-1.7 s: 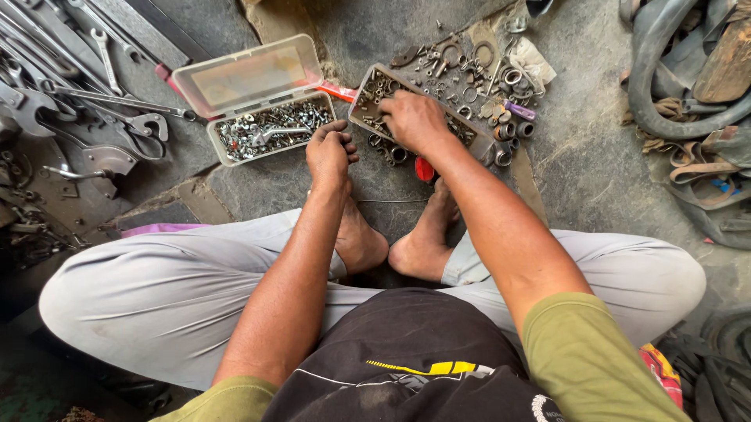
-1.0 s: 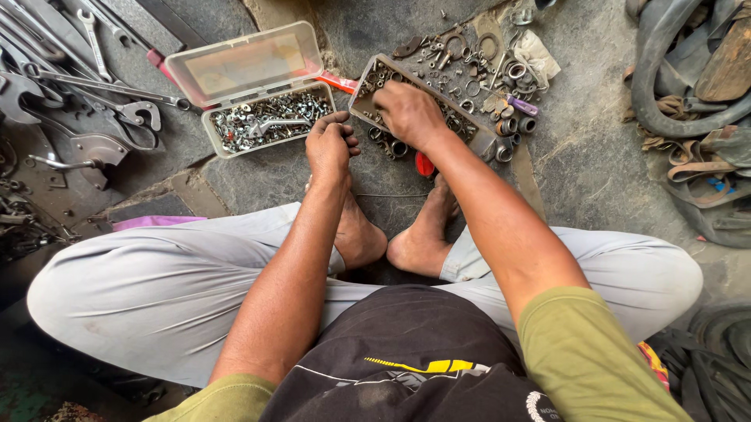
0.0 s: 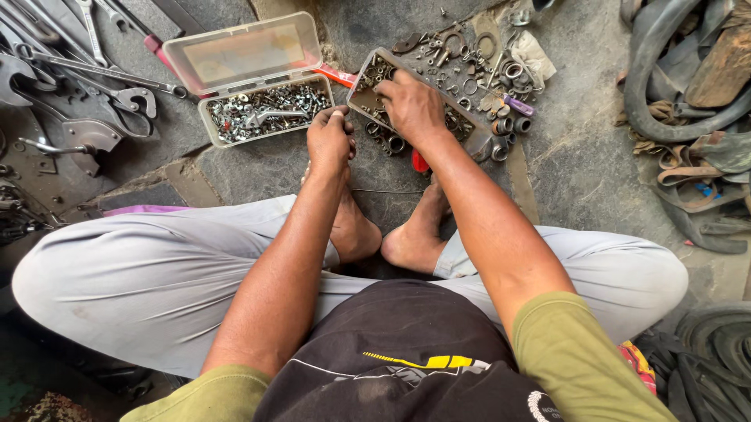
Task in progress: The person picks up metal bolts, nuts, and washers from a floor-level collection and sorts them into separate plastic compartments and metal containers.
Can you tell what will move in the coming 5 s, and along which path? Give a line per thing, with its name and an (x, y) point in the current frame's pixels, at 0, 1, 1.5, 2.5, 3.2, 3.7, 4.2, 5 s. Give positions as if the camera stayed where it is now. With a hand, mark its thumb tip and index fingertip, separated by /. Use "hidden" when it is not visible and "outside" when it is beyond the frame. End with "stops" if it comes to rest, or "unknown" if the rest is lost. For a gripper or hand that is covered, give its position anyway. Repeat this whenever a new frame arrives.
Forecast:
left hand: (339, 112)/(347, 109) (341, 118)/(351, 106) (341, 117)/(352, 104) (344, 110)/(352, 105) (346, 115)/(354, 105) (347, 113)/(357, 104) (348, 111)/(359, 106) (351, 99)/(357, 111)
right hand: (384, 101)/(382, 94) (402, 95)/(391, 83) (392, 88)/(391, 63) (387, 94)/(366, 85) (420, 112)/(411, 95) (401, 87)/(401, 68) (397, 91)/(403, 90) (381, 86)/(391, 61)

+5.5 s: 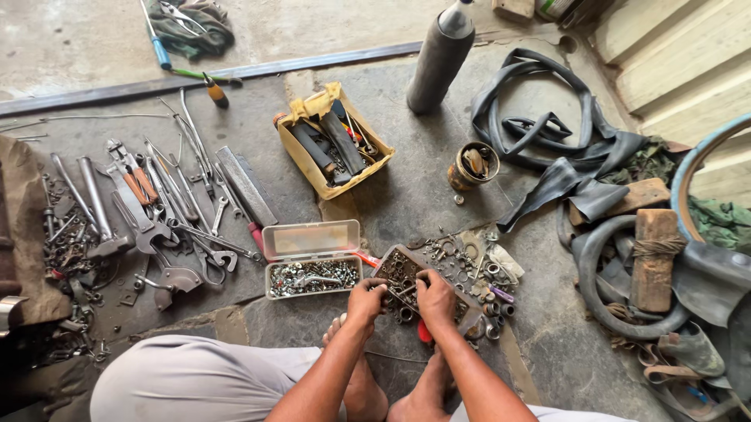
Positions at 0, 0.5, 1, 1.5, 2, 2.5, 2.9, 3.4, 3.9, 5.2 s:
left hand: (383, 285)/(385, 283) (377, 280)/(380, 284) (375, 288)/(382, 283) (375, 290)/(382, 283) (377, 282)/(382, 282) (376, 283)/(381, 282) (377, 289)/(383, 282) (376, 291)/(384, 284) (375, 295)/(385, 291) (366, 324)/(367, 324)
right hand: (417, 279)/(421, 275) (416, 287)/(421, 274) (421, 291)/(423, 274) (424, 305)/(424, 293) (409, 304)/(402, 284) (421, 306)/(417, 291) (419, 299)/(408, 280) (411, 277)/(415, 273) (415, 278)/(420, 275) (356, 281)/(359, 267)

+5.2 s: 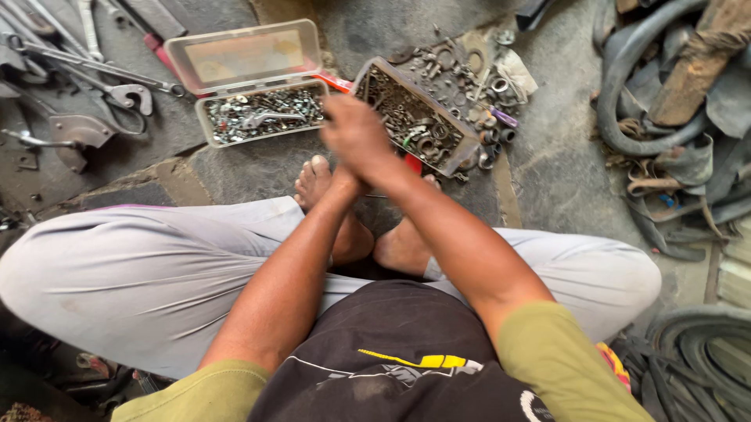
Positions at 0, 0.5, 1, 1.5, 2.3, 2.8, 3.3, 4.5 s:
clear plastic tray of rusty bolts and washers: (412, 117) (412, 117) (412, 117) (412, 117) (412, 117) (412, 117) (412, 117) (391, 142)
left hand: (340, 164)/(341, 164) (366, 143)/(374, 140) (366, 138)/(374, 139) (366, 137)/(374, 138) (365, 138)/(374, 139) (363, 147)/(356, 147) (356, 128)/(354, 127) (204, 47)/(218, 69)
right hand: (322, 122)/(322, 101) (415, 124)/(414, 113) (408, 127)/(412, 115) (409, 114)/(414, 113) (412, 127)/(400, 108) (395, 139)/(395, 120) (381, 123)/(382, 97) (384, 82)/(387, 74)

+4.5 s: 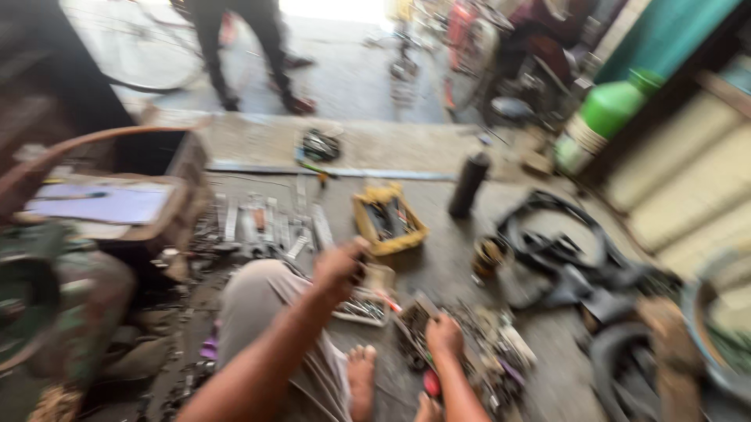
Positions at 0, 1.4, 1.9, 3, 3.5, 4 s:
clear plastic tray of rusty bolts and washers: (425, 334) (441, 332) (438, 325) (450, 323) stops
left hand: (364, 242)/(363, 251) (440, 256)/(453, 259) (397, 268)/(406, 277) unknown
right hand: (431, 319)/(434, 318) (463, 339)/(466, 340) (479, 347)/(495, 356) (473, 352)/(483, 355) stops

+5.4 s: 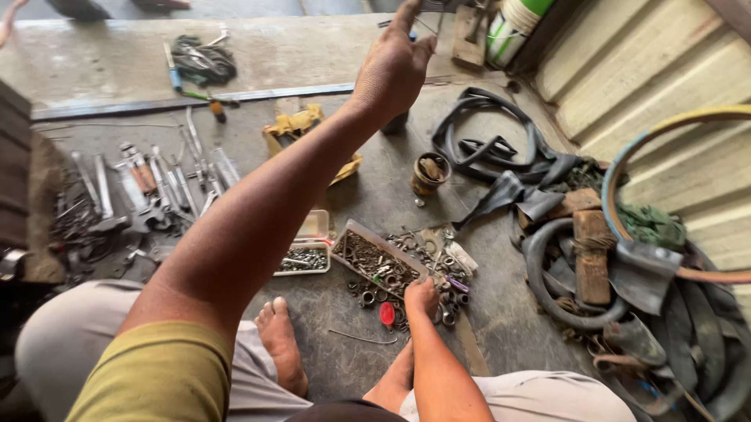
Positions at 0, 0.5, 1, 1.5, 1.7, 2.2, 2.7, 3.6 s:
clear plastic tray of rusty bolts and washers: (378, 261) (374, 252) (384, 247) (391, 247) (379, 244) (373, 238) (373, 239) (376, 244)
left hand: (429, 34)/outside (187, 35)/(176, 27) unknown
right hand: (416, 280)/(425, 277) (412, 269)/(420, 269) (422, 258)/(431, 257) (434, 249)/(442, 247) (422, 246)/(426, 240) (354, 254)/(360, 242) (350, 259)/(361, 246) (369, 270)/(377, 261)

